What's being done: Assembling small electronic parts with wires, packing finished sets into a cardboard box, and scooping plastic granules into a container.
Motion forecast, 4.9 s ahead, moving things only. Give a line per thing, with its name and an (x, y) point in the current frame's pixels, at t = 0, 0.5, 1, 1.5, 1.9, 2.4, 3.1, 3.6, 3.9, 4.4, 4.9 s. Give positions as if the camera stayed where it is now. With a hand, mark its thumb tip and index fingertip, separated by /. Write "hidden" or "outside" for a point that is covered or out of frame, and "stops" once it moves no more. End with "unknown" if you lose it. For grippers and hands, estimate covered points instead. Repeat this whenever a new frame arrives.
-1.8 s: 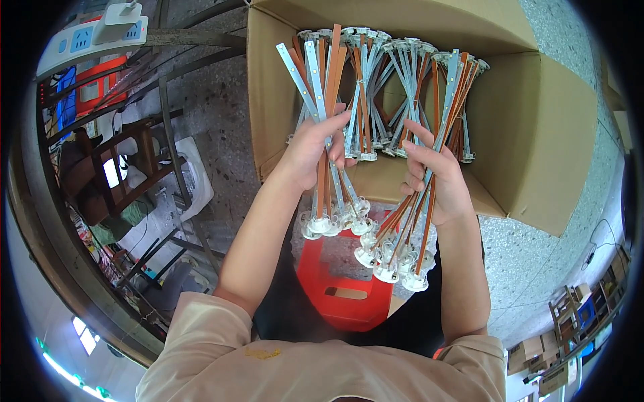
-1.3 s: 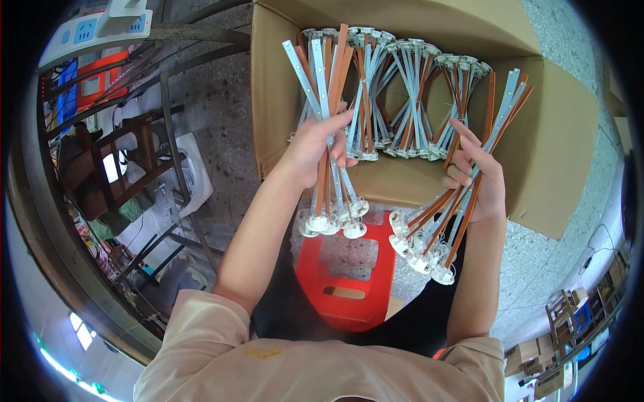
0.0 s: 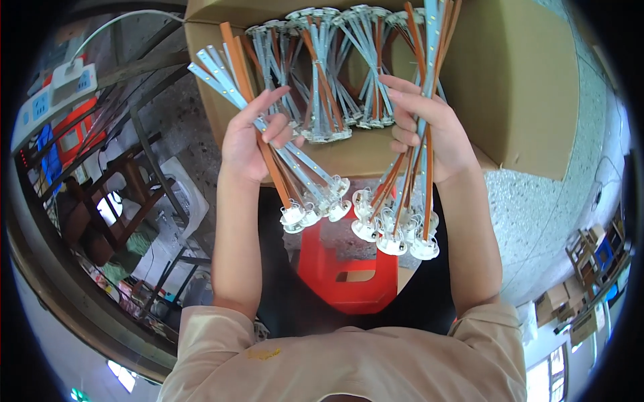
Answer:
smaller bunch of LED strips with white round bases: (266, 131) (262, 129) (271, 130) (265, 131) (266, 131) (269, 131) (271, 130) (271, 131) (276, 131) (302, 136) (307, 137)
larger bunch of LED strips with white round bases: (421, 131) (447, 129) (441, 133) (428, 131) (428, 132) (444, 127) (444, 126) (439, 126) (400, 145) (390, 148) (388, 151)
left hand: (263, 93)/(289, 90) (262, 92)/(285, 89) (271, 93)/(292, 92) (266, 93)/(290, 90) (268, 94)/(289, 90) (270, 96)/(290, 90) (274, 96)/(290, 92) (274, 97)/(284, 92) (280, 96)/(291, 90) (311, 104)/(329, 107) (316, 107)/(331, 113)
right hand: (395, 94)/(384, 84) (435, 82)/(423, 78) (423, 85)/(408, 73) (405, 91)/(392, 80) (405, 93)/(394, 83) (426, 80)/(413, 73) (430, 81)/(427, 73) (421, 83)/(419, 74) (369, 113)/(363, 99) (356, 130)/(346, 116) (352, 133)/(348, 121)

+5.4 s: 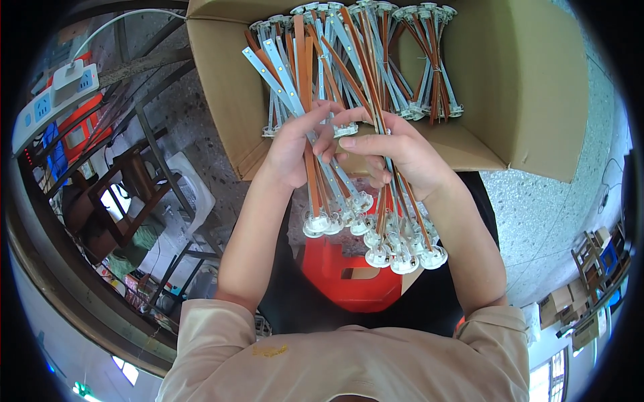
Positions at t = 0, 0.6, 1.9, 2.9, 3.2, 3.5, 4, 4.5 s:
smaller bunch of LED strips with white round bases: (313, 136) (219, 119) (242, 102) (248, 101) (258, 101) (265, 101) (442, 49) (445, 77)
larger bunch of LED strips with white round bases: (386, 151) (401, 134) (395, 68) (363, 70) (300, 80) stops
left hand: (321, 102)/(339, 110) (190, 96)/(219, 90) (236, 72)/(261, 83) (245, 71)/(266, 81) (253, 71)/(274, 85) (242, 75)/(266, 85) (271, 71)/(284, 76) (282, 72)/(294, 78)
right hand: (349, 142)/(339, 127) (429, 86)/(408, 80) (425, 15)/(439, 34) (373, 60)/(394, 67) (349, 60)/(375, 37) (308, 140)/(287, 84) (429, 64)/(450, 54) (436, 91)/(459, 83)

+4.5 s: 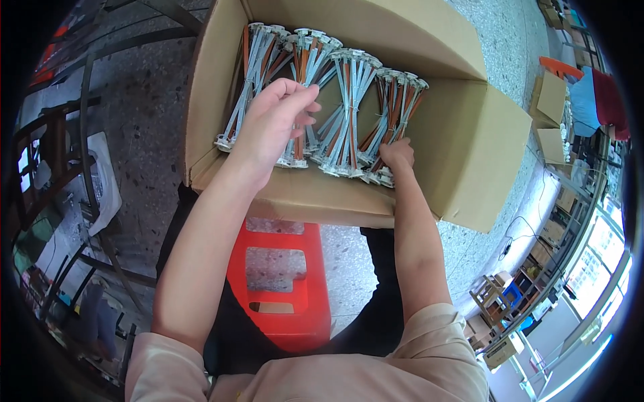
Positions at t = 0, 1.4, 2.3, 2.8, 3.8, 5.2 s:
left hand: (309, 87)/(310, 98) outside/(273, 400) (290, 397)/(294, 384) (299, 342)/(290, 331) (243, 333)/(226, 318) outside
right hand: (383, 147)/(403, 145) (377, 295)/(378, 289) (254, 390)/(259, 376) (194, 321)/(190, 314) (240, 360)/(232, 353) (333, 252)/(335, 247)

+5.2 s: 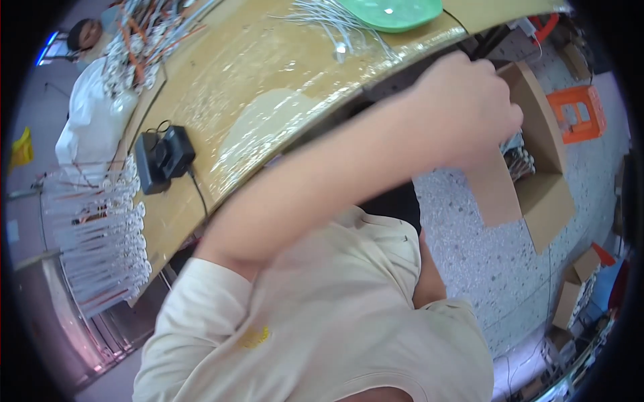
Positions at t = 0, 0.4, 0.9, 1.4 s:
left hand: (475, 137)/(470, 125) (317, 175)/(297, 150) (322, 190)/(296, 174) (341, 161)/(319, 148)
right hand: (405, 219)/(404, 221) (396, 186)/(395, 188) (400, 170)/(394, 173) (422, 184)/(416, 186)

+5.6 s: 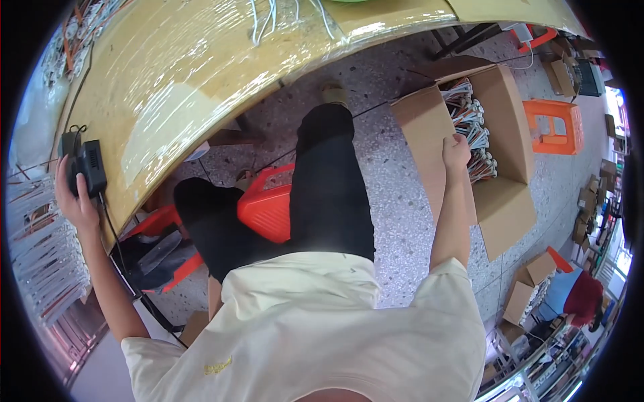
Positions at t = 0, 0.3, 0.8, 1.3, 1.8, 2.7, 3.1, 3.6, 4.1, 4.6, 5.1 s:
large open cardboard box: (471, 151) (467, 138) (437, 151) (391, 157) (413, 185) (383, 154) (295, 194) stops
single LED strip with white round base: hidden hidden hidden hidden outside outside outside outside outside (103, 37) (115, 19)
left hand: (75, 173)/(65, 157) (72, 182)/(66, 165) (77, 175)/(69, 160) (87, 172)/(74, 157) (99, 193)/(82, 174) (113, 178)/(81, 157) (102, 193)/(78, 172) (102, 224)/(77, 209) (100, 224)/(78, 212) stops
right hand: (448, 135)/(455, 137) (446, 153)/(453, 152) (403, 153)/(406, 154) (356, 183)/(357, 182) (345, 227)/(348, 222) (350, 190)/(354, 177) (352, 179)/(353, 176) outside outside (117, 67)/(116, 55) (124, 54)/(124, 38)

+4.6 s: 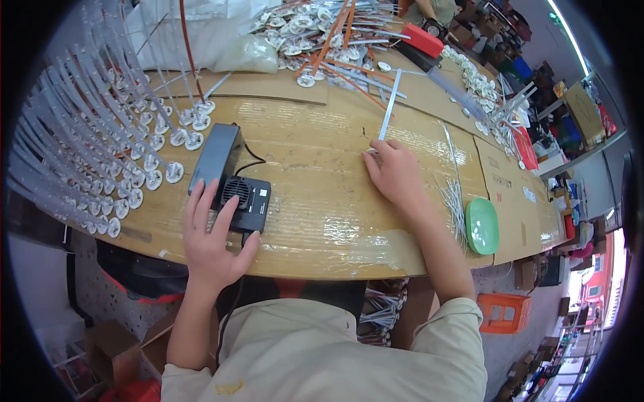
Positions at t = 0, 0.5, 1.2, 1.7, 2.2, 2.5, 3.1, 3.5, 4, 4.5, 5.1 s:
single LED strip with white round base: (384, 126) (401, 131) (397, 128) (396, 121) stops
green plastic bowl: (482, 225) (482, 225) (482, 225) (482, 225) (474, 215) (398, 198) (376, 206) stops
clear plastic bag of granules: (248, 55) (248, 55) (248, 55) (248, 55) (248, 55) (248, 55) (234, 52) (258, 50) (293, 121) (319, 164) (319, 155)
left hand: (248, 234)/(234, 199) (238, 232)/(227, 200) (235, 224)/(228, 193) (239, 226)/(231, 194) (250, 232)/(236, 199) (250, 235)/(233, 205) (254, 234)/(240, 205) (255, 237)/(239, 207) (255, 211)/(241, 210) (309, 106)/(297, 122) (299, 99)/(299, 100)
right hand: (369, 156)/(373, 147) (384, 161)/(389, 149) (397, 140)/(400, 136) (477, 219)/(484, 216) (467, 249)/(469, 243) (405, 243)/(405, 235) (231, 51)/(241, 39) (253, 17)/(261, 17) (297, 68)/(307, 59) (343, 133)/(354, 119) (385, 97)/(382, 101)

